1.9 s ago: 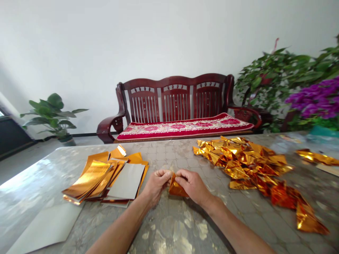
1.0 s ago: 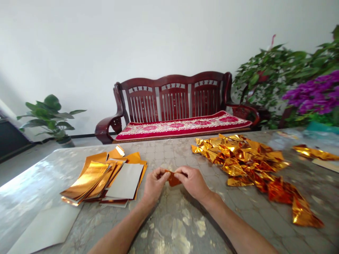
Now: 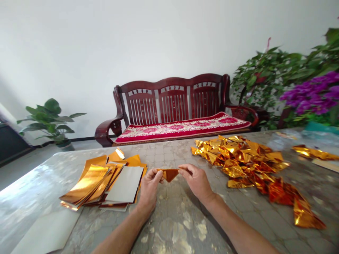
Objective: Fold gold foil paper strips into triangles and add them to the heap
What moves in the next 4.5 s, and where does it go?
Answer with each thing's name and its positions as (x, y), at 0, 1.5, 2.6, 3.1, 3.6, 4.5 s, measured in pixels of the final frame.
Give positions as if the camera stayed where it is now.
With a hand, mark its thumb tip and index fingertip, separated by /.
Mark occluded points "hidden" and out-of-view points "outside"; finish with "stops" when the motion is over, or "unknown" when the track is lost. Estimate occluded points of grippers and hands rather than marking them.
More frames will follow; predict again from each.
folded gold foil paper piece: (169, 174) (169, 174) (174, 177) (176, 180) (177, 183) (175, 181)
left hand: (163, 171)/(162, 175) (163, 169)/(162, 176) (167, 175)/(165, 175) (167, 182)/(172, 181) (166, 184)/(170, 184) (166, 183)/(175, 182)
right hand: (180, 170)/(178, 169) (182, 167)/(179, 166) (183, 174)/(182, 173) (186, 175)/(182, 176) (184, 177)/(180, 178) (182, 181)/(177, 185)

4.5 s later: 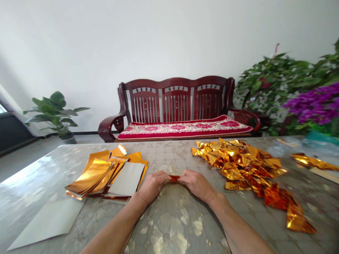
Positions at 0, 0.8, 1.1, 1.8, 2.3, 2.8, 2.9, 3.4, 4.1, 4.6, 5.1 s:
left hand: (167, 180)/(175, 180) (172, 182)/(177, 182) (171, 180)/(176, 179) (171, 176)/(175, 179) (169, 178)/(174, 176) (168, 177)/(172, 176) (169, 177)/(172, 177) (170, 176)/(171, 174) (172, 173)/(167, 174) (172, 172)/(166, 171) (172, 172)/(166, 168)
right hand: (182, 180)/(176, 183) (180, 179)/(177, 183) (181, 178)/(176, 181) (180, 177)/(177, 181) (182, 177)/(176, 177) (181, 178)/(175, 177) (181, 178)/(176, 178) (180, 178)/(175, 176) (180, 173)/(178, 177) (180, 172)/(178, 175) (180, 172)/(177, 170)

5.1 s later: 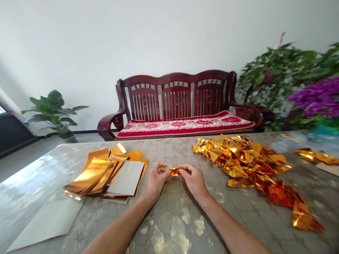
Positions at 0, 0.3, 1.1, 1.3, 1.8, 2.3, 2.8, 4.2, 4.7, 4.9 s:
folded gold foil paper piece: (175, 172) (177, 172) (176, 173) (175, 174) (174, 172) (174, 173) (174, 169) (176, 175) (176, 179) (177, 179)
left hand: (173, 170)/(166, 167) (174, 173)/(167, 167) (174, 173)/(166, 167) (172, 172)/(165, 167) (172, 168)/(164, 165) (171, 168)/(165, 166) (163, 165)/(165, 162) (169, 173)/(171, 173) stops
right hand: (180, 170)/(178, 168) (177, 173)/(178, 167) (179, 172)/(179, 169) (179, 171)/(179, 167) (180, 169)/(180, 164) (180, 169)/(179, 166) (186, 170)/(182, 163) (189, 172)/(180, 170) (186, 177)/(182, 177) (188, 176)/(183, 176)

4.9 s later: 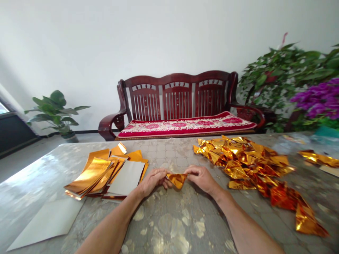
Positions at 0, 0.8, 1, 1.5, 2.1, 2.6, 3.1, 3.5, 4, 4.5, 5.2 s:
left hand: (168, 172)/(173, 176) (173, 178)/(173, 179) (174, 177)/(172, 179) (171, 180)/(172, 182) (173, 183)/(177, 184) (174, 182)/(178, 182) (174, 183)/(177, 184) (173, 182)/(176, 184) (172, 182)/(174, 188) (162, 186)/(178, 178) (171, 178)/(177, 178)
right hand: (189, 177)/(183, 177) (188, 176)/(183, 174) (188, 179)/(184, 178) (185, 188)/(179, 185) (181, 183)/(178, 184) (183, 180)/(177, 182) (182, 180)/(176, 183) (182, 179)/(176, 183) (180, 179)/(176, 184) (190, 179)/(175, 179) (186, 177)/(176, 180)

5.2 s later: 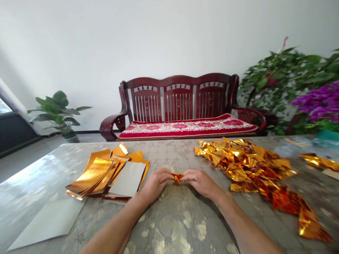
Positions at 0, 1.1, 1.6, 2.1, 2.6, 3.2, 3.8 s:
left hand: (172, 180)/(178, 180) (172, 176)/(176, 178) (171, 175)/(172, 173) (169, 176)/(175, 176) (170, 177)/(177, 175) (169, 173)/(173, 168) (170, 172)/(173, 167)
right hand: (187, 179)/(177, 181) (184, 176)/(183, 181) (184, 177)/(179, 178) (183, 177)/(177, 176) (184, 177)/(178, 176) (186, 174)/(179, 169) (186, 174)/(181, 166)

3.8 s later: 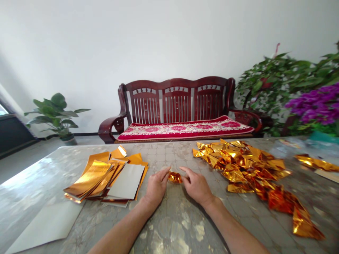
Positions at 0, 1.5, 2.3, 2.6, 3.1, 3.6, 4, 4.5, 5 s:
folded gold foil paper piece: (175, 178) (222, 153) (278, 152) (274, 158) hidden hidden hidden hidden hidden
left hand: (169, 174)/(172, 168) (163, 175)/(168, 173) (164, 175)/(168, 175) (164, 176)/(168, 175) (158, 169)/(160, 162) (132, 175)/(132, 169) (128, 179)/(127, 181) (128, 176)/(127, 180) (132, 182)/(132, 183)
right hand: (184, 176)/(179, 168) (220, 155)/(219, 148) (280, 156)/(284, 149) unknown

